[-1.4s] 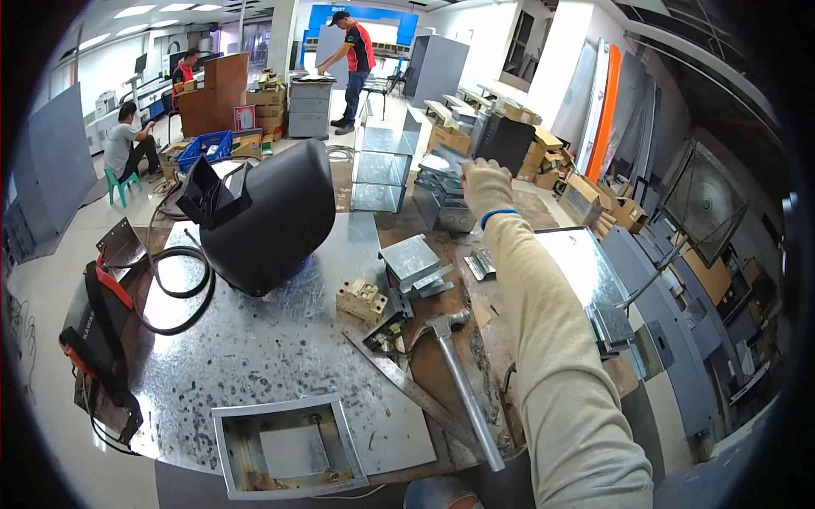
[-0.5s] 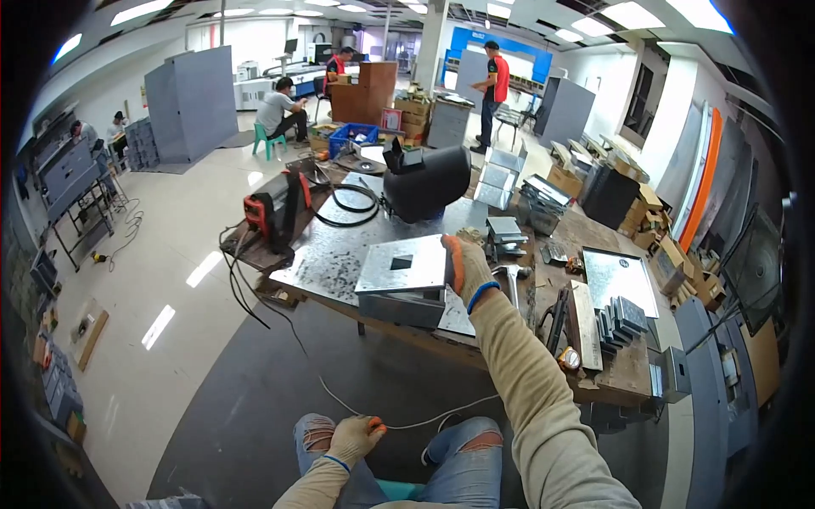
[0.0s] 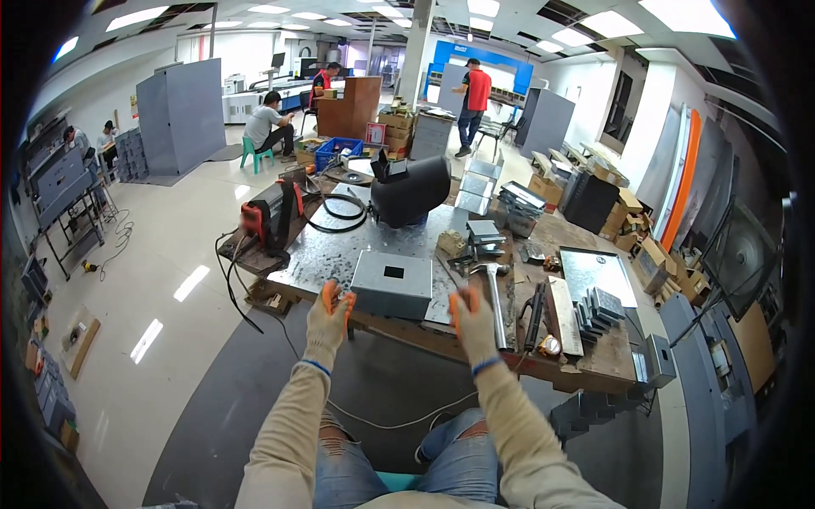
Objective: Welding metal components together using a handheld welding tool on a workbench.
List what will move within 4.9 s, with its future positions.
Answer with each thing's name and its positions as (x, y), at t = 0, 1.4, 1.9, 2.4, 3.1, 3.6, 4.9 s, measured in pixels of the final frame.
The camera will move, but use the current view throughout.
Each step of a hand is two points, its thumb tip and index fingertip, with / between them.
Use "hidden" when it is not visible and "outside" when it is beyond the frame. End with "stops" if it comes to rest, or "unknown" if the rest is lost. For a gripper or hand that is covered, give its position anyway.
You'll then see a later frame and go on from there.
flat metal lid with square cutout: (392, 274) (407, 271) (415, 271) (418, 271) (418, 230) (322, 260) (315, 271)
black welding electrode holder: (535, 314) (535, 314) (535, 314) (535, 314) (535, 314) (535, 314) (505, 321)
left hand: (344, 299)/(333, 282) (403, 303)/(397, 277) (405, 301)/(404, 277) (406, 299)/(404, 274) (410, 268)/(406, 243) (321, 289)/(312, 277) (437, 311)/(428, 287)
right hand: (454, 299)/(456, 293) (425, 435)/(431, 428) (425, 434)/(432, 430) (424, 433)/(431, 428) (424, 433)/(432, 428) (424, 435)/(430, 429) (511, 287)/(506, 280)

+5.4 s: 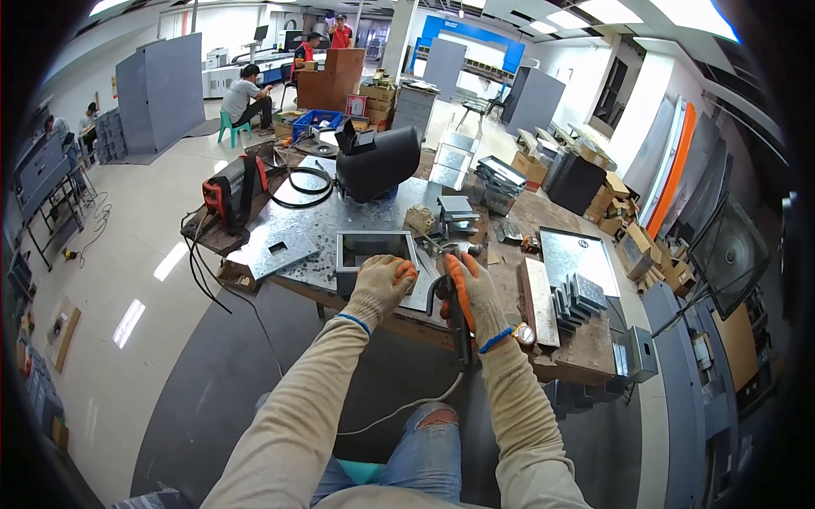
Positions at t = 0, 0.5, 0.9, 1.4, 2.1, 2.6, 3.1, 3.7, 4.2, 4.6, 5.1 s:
black welding electrode holder: (455, 308) (450, 296) (450, 297) (448, 295) (449, 296) (447, 294) (449, 297) (450, 298) (456, 294) (462, 290) (397, 302)
left hand: (412, 279)/(405, 267) (412, 281)/(407, 273) (410, 282)/(408, 274) (409, 283)/(406, 274) (410, 286)/(406, 281) (409, 281)/(406, 275) (411, 284)/(410, 276) (412, 284)/(412, 281) (413, 285)/(409, 283) (419, 293)/(414, 276) (392, 292)/(385, 276)
right hand: (454, 256)/(447, 258) (438, 246)/(437, 258) (436, 249)/(432, 258) (432, 247)/(430, 256) (446, 253)/(437, 251) (434, 242)/(428, 249) (432, 250)/(428, 257) (430, 261)/(426, 256) (433, 250)/(428, 250) (456, 244)/(449, 238) (381, 244)/(373, 247)

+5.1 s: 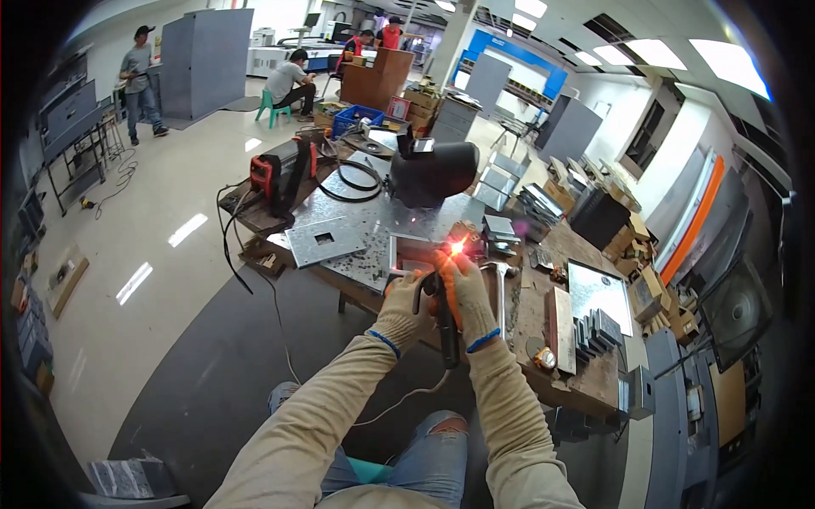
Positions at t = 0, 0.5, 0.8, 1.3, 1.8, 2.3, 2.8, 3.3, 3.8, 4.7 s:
black welding electrode holder: (444, 312) (433, 302) (434, 303) (432, 302) (432, 300) (432, 301) (431, 301) (428, 301) (427, 297) (506, 392)
left hand: (436, 301)/(430, 284) (432, 303)/(426, 292) (433, 300)/(430, 295) (429, 295)/(430, 296) (434, 296)/(432, 288) (431, 288)/(434, 287) (427, 297)/(423, 291) (437, 306)/(434, 299) (425, 288)/(432, 286) (464, 421)/(473, 397)
right hand: (442, 254)/(432, 255) (423, 247)/(417, 254) (424, 246)/(419, 257) (420, 248)/(415, 257) (418, 249)/(411, 252) (442, 255)/(428, 255) (419, 249)/(414, 259) (414, 254)/(408, 260) (420, 253)/(415, 247) (517, 366)/(524, 348)

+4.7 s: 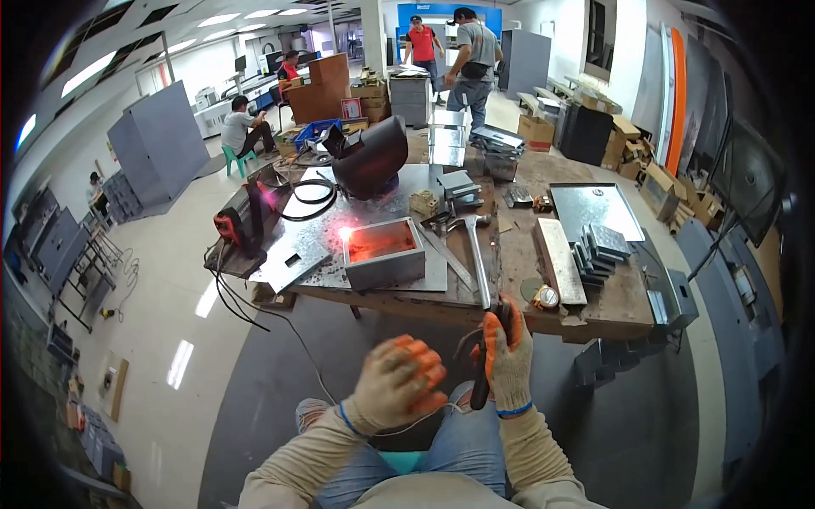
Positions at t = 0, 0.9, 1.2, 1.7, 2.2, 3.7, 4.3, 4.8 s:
open rectangular metal box: (383, 253) (343, 264) (364, 267) (379, 259) stops
black welding electrode holder: (489, 351) (511, 396) (493, 395) (488, 348) (440, 287) (433, 284) stops
left hand: (445, 394)/(443, 367) (337, 229)/(326, 224) (334, 260)/(325, 267) (366, 238)/(354, 241) (407, 283)/(393, 272) (406, 289)/(396, 277) stops
right hand: (489, 321)/(496, 298) (512, 380)/(517, 357) (488, 373)/(492, 349) (477, 321)/(478, 297) (429, 231)/(427, 232) (407, 234)/(414, 246) (409, 235)/(410, 248) (408, 233)/(412, 240)

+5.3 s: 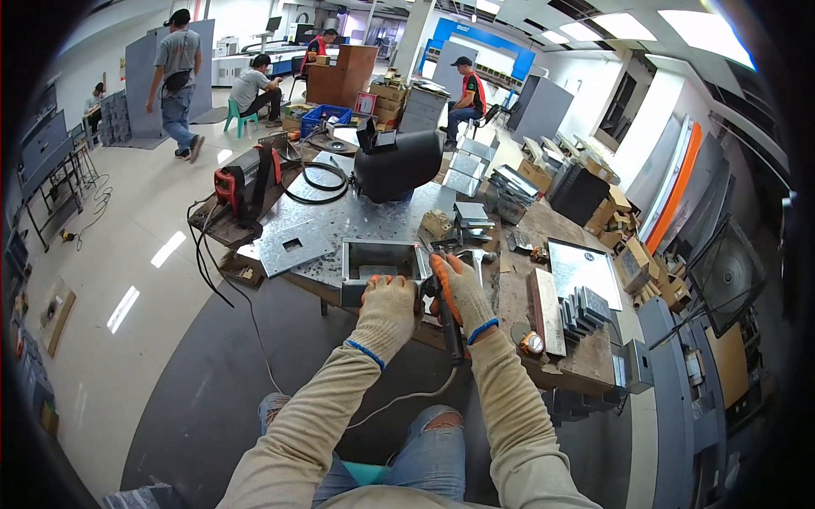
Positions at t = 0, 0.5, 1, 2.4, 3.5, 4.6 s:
black welding electrode holder: (447, 308) (467, 294) (465, 294) (451, 309) stops
right hand: (437, 255)/(433, 263) (433, 256)/(429, 267) (458, 251)/(445, 266) (436, 259)/(435, 259) (436, 259)/(431, 265) (435, 266)/(430, 269)

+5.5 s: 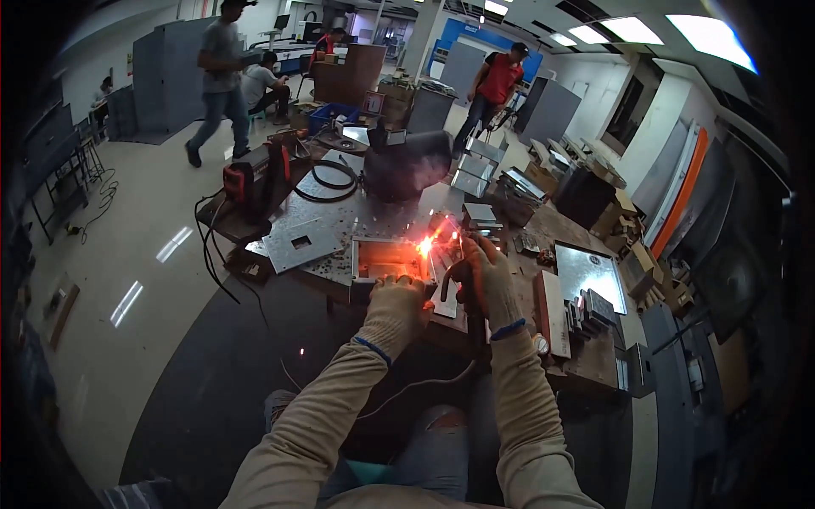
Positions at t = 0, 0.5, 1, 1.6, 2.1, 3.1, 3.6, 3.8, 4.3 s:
black welding electrode holder: (472, 296) (418, 302) (405, 300) stops
left hand: (425, 306)/(412, 291) (420, 301)/(414, 290) (390, 285)/(399, 283) (392, 296)/(403, 288) (403, 295)/(407, 287) (400, 291)/(405, 284) (392, 290)/(397, 283) (403, 293)/(407, 285) (413, 301)/(414, 294)
right hand: (469, 244)/(461, 241) (404, 240)/(397, 245) (381, 242)/(389, 240) (371, 246)/(376, 243) (373, 251)/(374, 250) (373, 246)/(369, 253) (370, 251)/(372, 253) (377, 258)/(372, 258) (390, 245)/(383, 250)

